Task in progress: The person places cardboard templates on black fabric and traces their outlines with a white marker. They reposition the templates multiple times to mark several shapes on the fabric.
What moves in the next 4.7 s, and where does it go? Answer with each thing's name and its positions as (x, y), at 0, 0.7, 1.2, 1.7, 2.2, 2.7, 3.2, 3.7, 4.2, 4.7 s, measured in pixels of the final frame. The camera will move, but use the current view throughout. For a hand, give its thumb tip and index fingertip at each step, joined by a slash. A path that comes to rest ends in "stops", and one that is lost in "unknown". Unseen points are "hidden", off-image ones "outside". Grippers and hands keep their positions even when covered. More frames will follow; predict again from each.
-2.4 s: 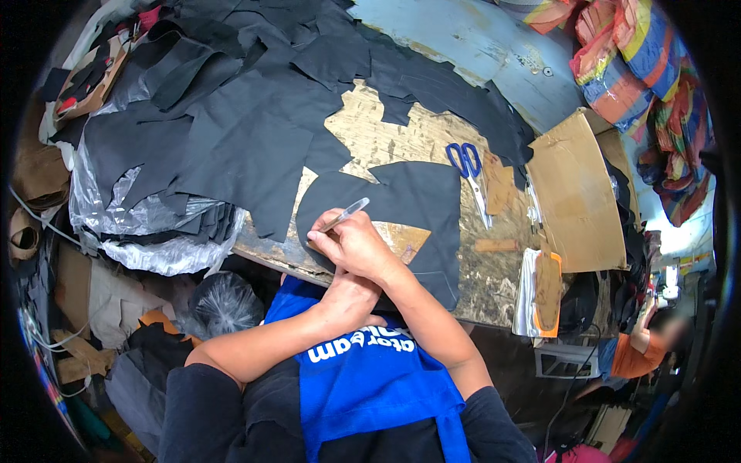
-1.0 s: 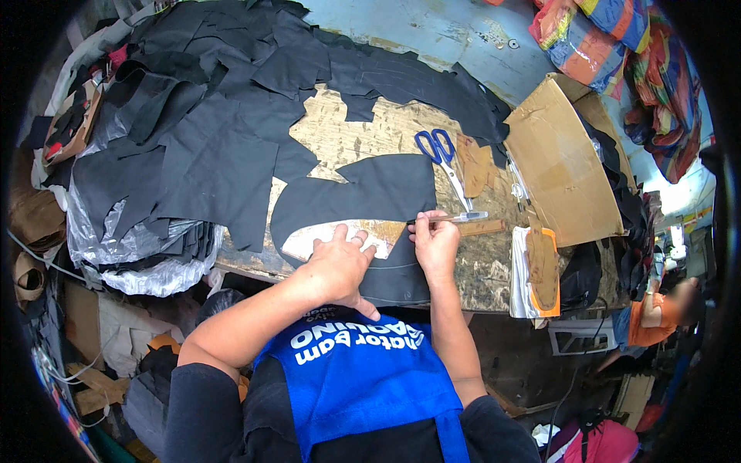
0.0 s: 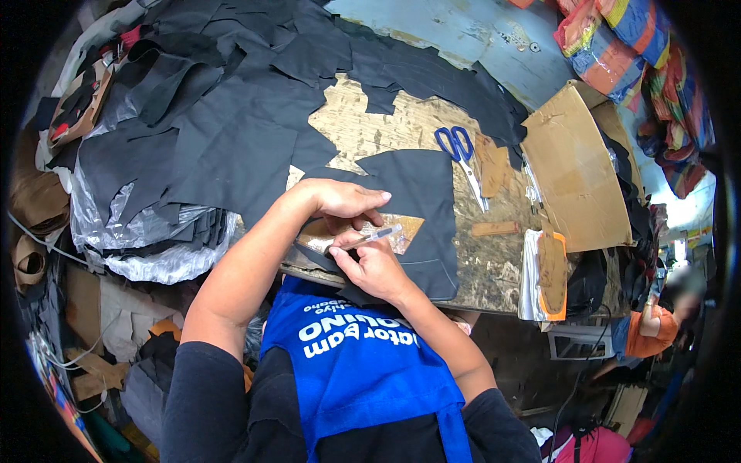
clear marker pen: (373, 237) (462, 255) (436, 211) (413, 199) (448, 190) (425, 162) (426, 202) (421, 173) (330, 162) (341, 149)
curved cardboard template: (361, 233) (375, 224) (360, 197) (354, 192) (354, 192) (347, 193) (350, 193) (343, 194) (371, 194) (327, 196)
left hand: (390, 195)/(375, 221) (366, 230)/(355, 208) (379, 242)/(369, 243) (362, 237)/(344, 187) (365, 242)/(360, 211) (370, 244)/(359, 212) stops
right hand: (333, 250)/(335, 248) (424, 237)/(423, 232) (395, 198)/(405, 180) (389, 193)/(404, 175) (424, 166)/(420, 158) (395, 155)/(389, 154) (403, 196)/(410, 176) (378, 172)/(375, 167) (308, 180)/(312, 181) (316, 163)/(320, 166)

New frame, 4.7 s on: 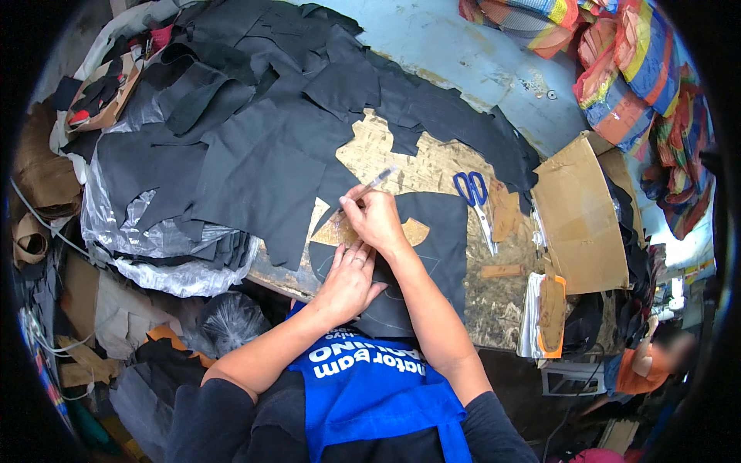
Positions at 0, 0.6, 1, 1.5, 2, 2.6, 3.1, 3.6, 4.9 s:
clear marker pen: (366, 190) (342, 205) (357, 191) (360, 199) (416, 218) (434, 212) (451, 226) (447, 224) (499, 387)
curved cardboard template: (347, 233) (388, 234) (394, 235) (395, 236) (362, 233) (366, 232) (369, 231) (372, 230) (342, 216)
left hand: (383, 285)/(374, 250) (381, 287)/(374, 254) (381, 288)/(371, 258) (380, 289)/(371, 259) (380, 290)/(372, 250) (388, 288)/(382, 247) (389, 287)/(381, 247) (388, 273)/(379, 247) (316, 278)/(305, 260)
right hand: (341, 201)/(344, 203) (322, 223)/(326, 221) (340, 199)/(342, 202) (342, 204)/(346, 208) (393, 218)/(396, 221) (414, 213)/(416, 215) (427, 221)/(429, 224) (429, 224)/(432, 226) (479, 354)/(476, 356)

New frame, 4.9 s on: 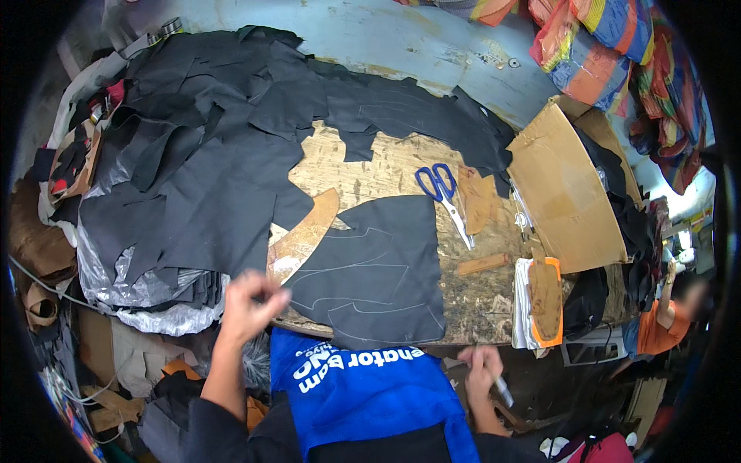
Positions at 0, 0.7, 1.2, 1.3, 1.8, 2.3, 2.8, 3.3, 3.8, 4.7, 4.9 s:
clear marker pen: (498, 382) hidden hidden hidden (353, 250) (400, 232) (432, 223) (455, 216) (468, 217) (476, 330) (486, 324)
curved cardboard template: (303, 237) (303, 237) (303, 237) (303, 237) (303, 241) (371, 165) (432, 186) (430, 198) (441, 200) (472, 280) (484, 279)
large black fabric piece: (218, 220) (218, 220) (218, 220) (218, 220) (215, 220) (187, 231) (341, 300) (329, 272) (339, 267) (341, 275) (305, 255)
left hand: (288, 302)/(275, 287) (295, 299)/(285, 291) (267, 313)/(254, 307) (260, 342)/(250, 339) (187, 235)/(161, 226) (163, 233)/(154, 186) (266, 261)/(303, 179) (262, 215)/(292, 188) (349, 291)/(343, 265) (338, 263)/(332, 245) (297, 234)/(285, 225)
right hand: (472, 350)/(470, 352) (412, 291)/(417, 290) (439, 343)/(441, 341) (447, 369)/(447, 369) (343, 255)/(332, 231) (392, 181)/(386, 182) (446, 195)/(438, 189) (438, 197)/(442, 189) (448, 197)/(452, 189) (461, 290)/(476, 277) (476, 288)/(493, 276)

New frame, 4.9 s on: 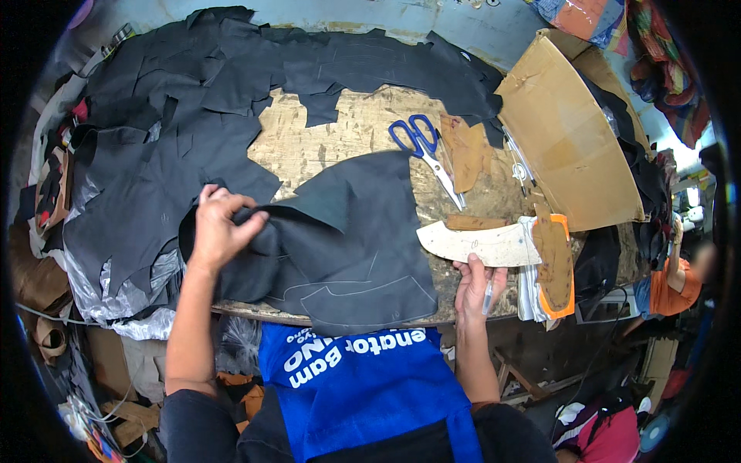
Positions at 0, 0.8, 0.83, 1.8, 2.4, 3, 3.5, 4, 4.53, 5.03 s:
clear marker pen: (487, 295) (472, 284) (473, 283) (492, 263) (385, 226) (369, 221) (371, 217) (470, 242) (438, 295) (353, 286)
curved cardboard template: (479, 245) (466, 240) (467, 240) (445, 227) (445, 227) (445, 227) (445, 227) (443, 231) (389, 265) (368, 278)
large black fabric piece: (272, 237) (114, 192) (111, 180) (234, 205) (236, 200) (229, 192) (226, 190) (234, 186) stops
left hand: (262, 215)/(248, 208) (94, 120)/(99, 126) (88, 108)/(95, 112) (202, 182)/(199, 177) (211, 185)/(194, 166) (207, 182)/(184, 189) (207, 179)/(183, 186) (210, 176)/(187, 184) stops
right hand: (473, 254)/(492, 239) (465, 250)/(481, 240) (465, 249)/(481, 239) (486, 232)/(480, 234) (337, 214)/(342, 219) (323, 224)/(333, 232) (327, 218)/(333, 227) (458, 251)/(446, 217) (411, 286)/(402, 247) (380, 312)/(354, 297)

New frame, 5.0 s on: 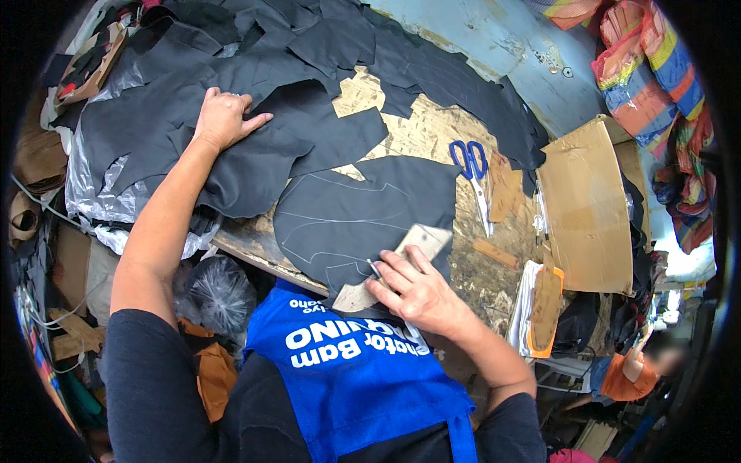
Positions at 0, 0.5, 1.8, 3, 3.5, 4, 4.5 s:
clear marker pen: (376, 271) (407, 289) (430, 205) (370, 159) (333, 120) (443, 258) (465, 270)
curved cardboard template: (391, 269) (397, 279) (367, 190) (380, 222) (380, 222) (380, 222) hidden
large black fabric piece: (278, 141) (274, 141) (274, 153) (255, 149) (235, 135) (330, 147) (345, 161)
left hand: (267, 117)/(241, 114) (269, 117)/(242, 114) (267, 124)/(242, 120) (214, 178)/(169, 116) (182, 203)/(165, 191) (315, 83)/(312, 55) (377, 255)/(392, 204)
right hand: (392, 303)/(376, 281) (407, 283)/(392, 267) (376, 187)/(374, 177) (363, 144)/(387, 131) (320, 107)/(338, 97) (432, 216)/(452, 215) (426, 239)/(453, 227)

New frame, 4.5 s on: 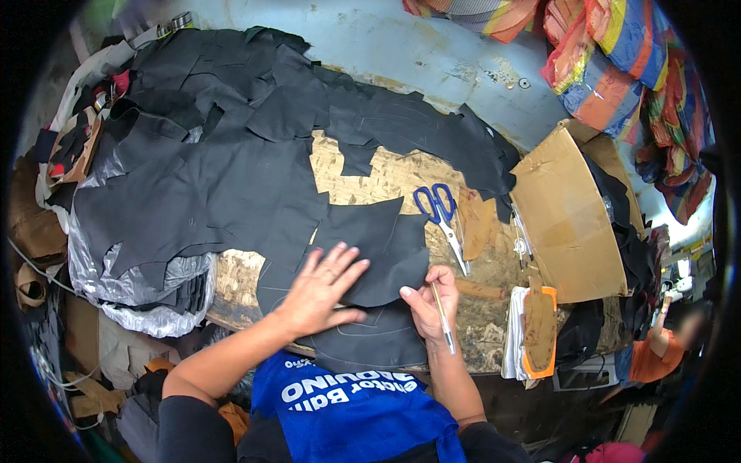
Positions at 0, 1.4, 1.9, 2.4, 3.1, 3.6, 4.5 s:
clear marker pen: (442, 315) (452, 315) (477, 286) (396, 286) (399, 284) (397, 288) (432, 294)
curved cardboard template: hidden (392, 282) (357, 244) (378, 258) (370, 258) (368, 257) (367, 265)
left hand: (357, 313)/(363, 264) (380, 336)/(384, 306) (359, 279)/(323, 239) (358, 279)/(353, 252) (376, 360)/(380, 322) (371, 362)/(375, 326) (344, 290)/(377, 280)
right hand: (400, 292)/(425, 276) (419, 301)/(435, 290) (458, 259)/(461, 257) (377, 281)/(387, 259) (377, 276)/(390, 255) (377, 278)/(389, 260) (419, 269)/(420, 264)

